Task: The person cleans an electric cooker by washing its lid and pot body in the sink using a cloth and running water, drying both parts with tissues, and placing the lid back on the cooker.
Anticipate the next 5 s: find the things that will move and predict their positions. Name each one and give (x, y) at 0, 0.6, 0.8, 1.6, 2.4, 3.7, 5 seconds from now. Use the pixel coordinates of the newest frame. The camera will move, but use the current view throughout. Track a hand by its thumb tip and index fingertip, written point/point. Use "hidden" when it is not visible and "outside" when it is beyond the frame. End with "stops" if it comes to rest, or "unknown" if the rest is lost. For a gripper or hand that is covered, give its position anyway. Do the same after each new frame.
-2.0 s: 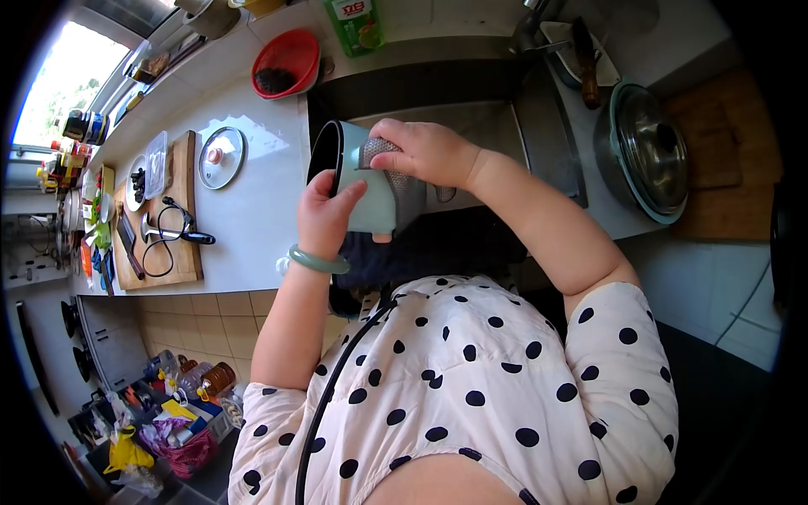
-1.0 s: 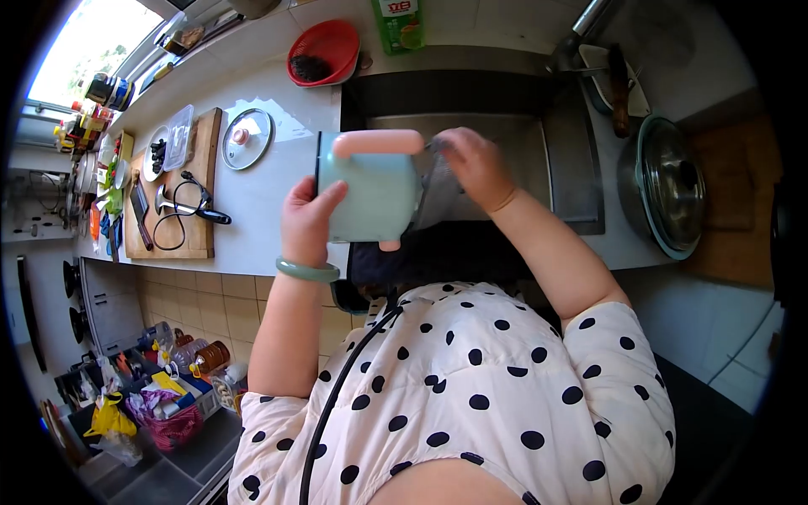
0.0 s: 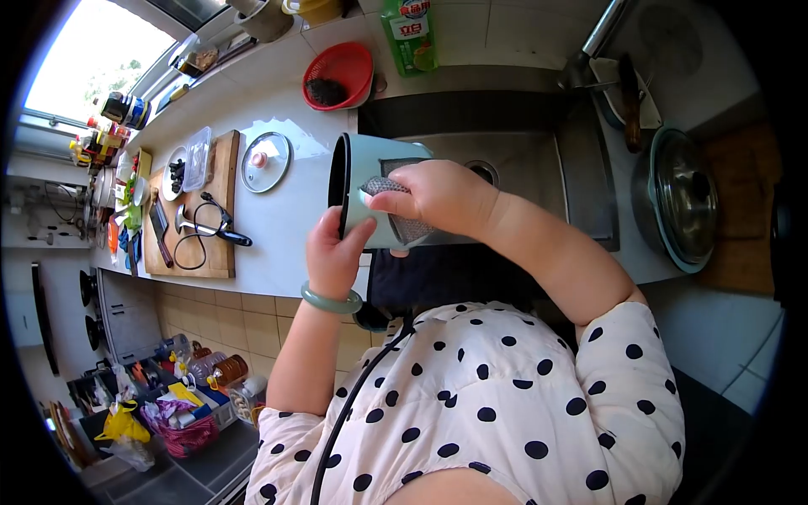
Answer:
mint-green electric cooker pot with pink handle: (376, 189) (361, 213) (354, 220) (376, 233) (336, 189) (366, 230) (279, 257)
gray mesh dishcloth: (398, 208) (449, 189) (433, 150) (412, 162) (412, 230) (459, 214) (386, 204)
left hand: (372, 224)/(365, 218) (309, 237)/(313, 220) (312, 238)/(316, 221) (325, 233)/(331, 217) (360, 242)/(349, 235) (297, 232)/(324, 217) (226, 276)/(242, 253)
right hand: (373, 205)/(399, 202) (444, 158)/(442, 152) (388, 229)/(383, 193) (396, 153)/(382, 167) (423, 168)/(413, 182) (467, 167)/(467, 154) (416, 168)/(406, 165)

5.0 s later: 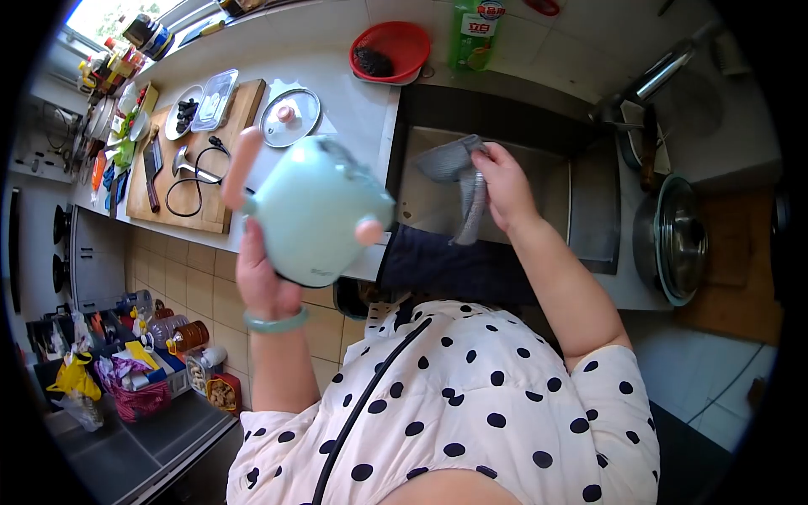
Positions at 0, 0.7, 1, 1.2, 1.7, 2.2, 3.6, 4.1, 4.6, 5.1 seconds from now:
mint-green electric cooker pot with pink handle: (316, 211) (369, 196) (471, 177) (481, 174) (455, 182) (423, 191) (282, 238) (264, 227) (248, 227) (253, 213)
gray mesh dishcloth: (460, 177) (462, 135) (462, 135) (462, 135) (462, 135) (462, 135) (462, 135) (322, 177) (408, 148) (411, 52)
chrome faucet lever handle: (625, 126) (625, 126) (618, 123) (618, 124) hidden hidden (617, 122) (595, 117) (595, 117) hidden
left hand: (248, 220)/(271, 199) (317, 206)/(310, 179) (435, 148)/(434, 143) (450, 143)/(447, 140) (428, 160)/(420, 151) (413, 189)/(401, 176) (325, 276)/(313, 277) (300, 266)/(290, 260) (279, 262)/(269, 259) (272, 246)/(261, 242)
right hand: (475, 154)/(465, 148) (547, 153)/(549, 129) (630, 126)/(628, 108) (630, 132)/(625, 121) (564, 111)/(562, 121) (576, 126)/(570, 124) (638, 116)/(631, 114) (367, 198)/(357, 176) (441, 132)/(438, 125) (365, 191)/(351, 180)

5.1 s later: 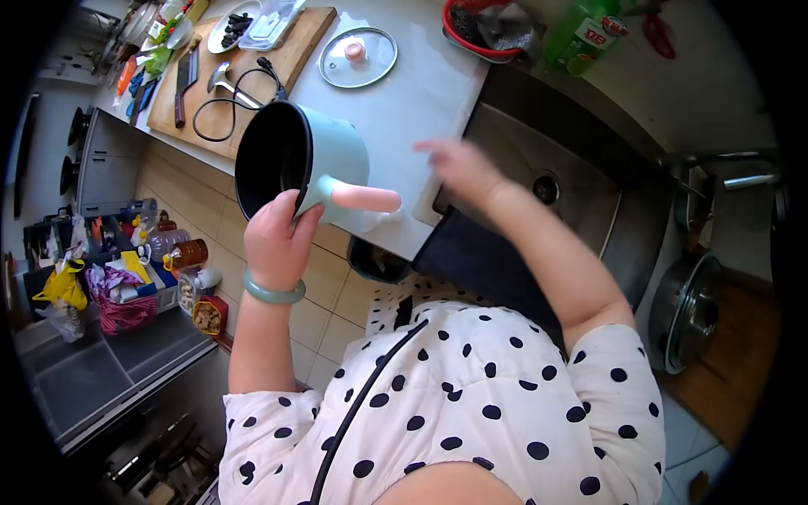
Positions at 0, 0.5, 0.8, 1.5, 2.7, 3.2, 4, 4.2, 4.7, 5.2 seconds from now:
mint-green electric cooker pot with pink handle: (303, 164) (335, 203) (369, 205) (364, 178) (381, 193) (413, 209) (378, 170) (334, 156) (330, 166) (342, 162)
small crumpled white tissue: (383, 217) (399, 131) (353, 239) hidden (490, 172) (452, 178) (421, 134) (415, 127) (403, 112) (403, 112)
left hand: (318, 209)/(305, 202) (306, 256)/(294, 238) (342, 279)/(334, 251) (289, 248)/(290, 193) (364, 239)/(356, 220) (390, 217)/(389, 202) (307, 172)/(321, 163) (258, 170)/(268, 154) (363, 212)/(358, 202) (530, 240)/(549, 204)
right hand: (435, 167)/(421, 149) (419, 147)/(398, 128) (405, 236)/(367, 230) (473, 154)/(442, 148) (510, 203)/(515, 169) (457, 194)/(457, 157) (393, 270)/(368, 262) (421, 253)/(409, 251) (556, 153)/(555, 137) (686, 195)/(690, 181)

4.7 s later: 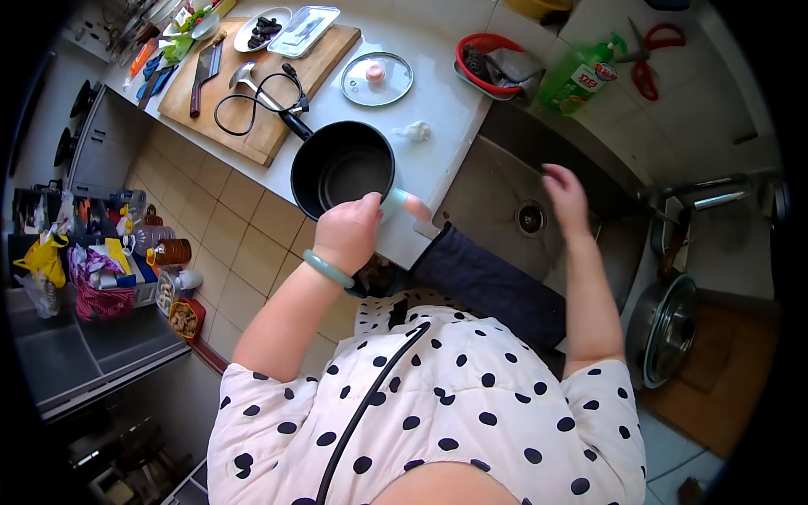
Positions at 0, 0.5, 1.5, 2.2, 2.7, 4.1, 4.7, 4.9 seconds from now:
mint-green electric cooker pot with pink handle: (346, 173) (356, 171) (356, 171) (356, 171) (356, 171) (356, 171) (361, 165) (364, 163)
left hand: (379, 213)/(376, 203) (525, 246)/(542, 215) (647, 218)/(646, 215) (632, 206)/(635, 208) (622, 236)/(622, 227) (503, 228)/(504, 223) (439, 203)/(428, 191) (428, 176)/(435, 179)
right hand: (546, 179)/(546, 166) (661, 224)/(666, 211) (647, 205)/(637, 200) (646, 196)/(637, 188) (613, 207)/(604, 207) (565, 260)/(564, 245) (508, 236)/(500, 217) (520, 245)/(516, 229)

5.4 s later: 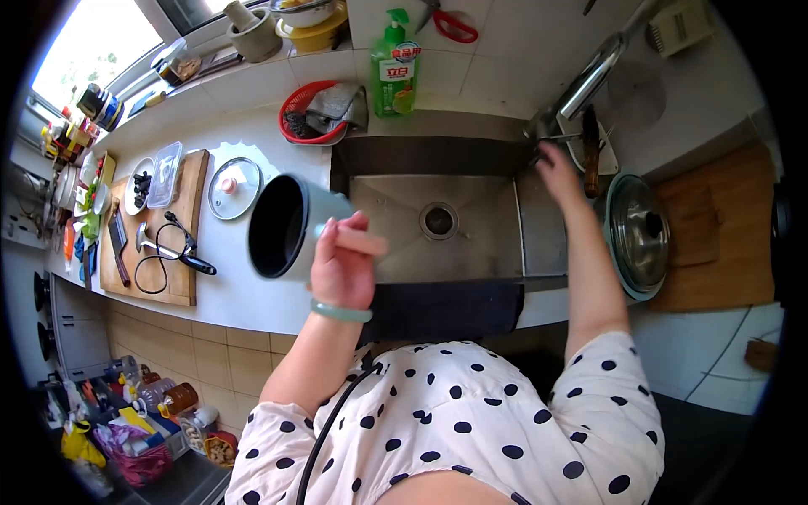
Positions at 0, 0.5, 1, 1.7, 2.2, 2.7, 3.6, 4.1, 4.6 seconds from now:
mint-green electric cooker pot with pink handle: (300, 227) (366, 185) (379, 184) (399, 180) (424, 159) (453, 188) (451, 200) (359, 248) (171, 424)
left hand: (326, 223)/(344, 225) (408, 182)/(426, 183) (418, 182)/(432, 180) (444, 171)/(459, 170) (471, 162)/(482, 166) (459, 209)/(464, 222) (462, 264)/(457, 276) (381, 329)/(383, 347) (194, 469)/(204, 472)
right hand: (538, 163)/(541, 144) (548, 137)/(548, 132) (555, 116)/(544, 115) (477, 157)/(468, 156) (506, 139)/(491, 139) (487, 152)/(480, 152) (571, 126)/(558, 128) (509, 206)/(490, 188) (327, 354)/(324, 342)

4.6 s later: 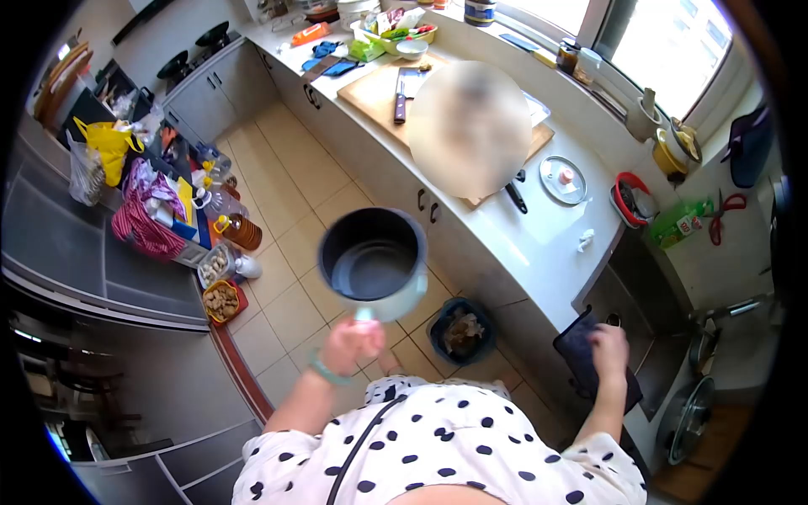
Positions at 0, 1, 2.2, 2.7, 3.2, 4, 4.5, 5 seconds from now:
mint-green electric cooker pot with pink handle: (374, 263) (224, 187) (230, 99) (233, 93) (279, 32) (328, 22) (323, 6) (329, 34)
white tissue sheet: hidden hidden (365, 5) (357, 15) (308, 30) (313, 44) (317, 55) (347, 5)
left hand: (370, 330)/(373, 342) (205, 195)/(211, 205) (223, 103)/(224, 107) (229, 97)/(228, 102) (263, 43)/(264, 52) (291, 32)/(288, 42) (283, 24)/(285, 32) (295, 57)/(298, 59)
right hand: (595, 337)/(596, 329) (383, 167)/(385, 162) outside/(371, 0) (362, 13)/(365, 10) (316, 26)/(319, 20) (368, 18)/(357, 24) (350, 23)/(342, 24) outside

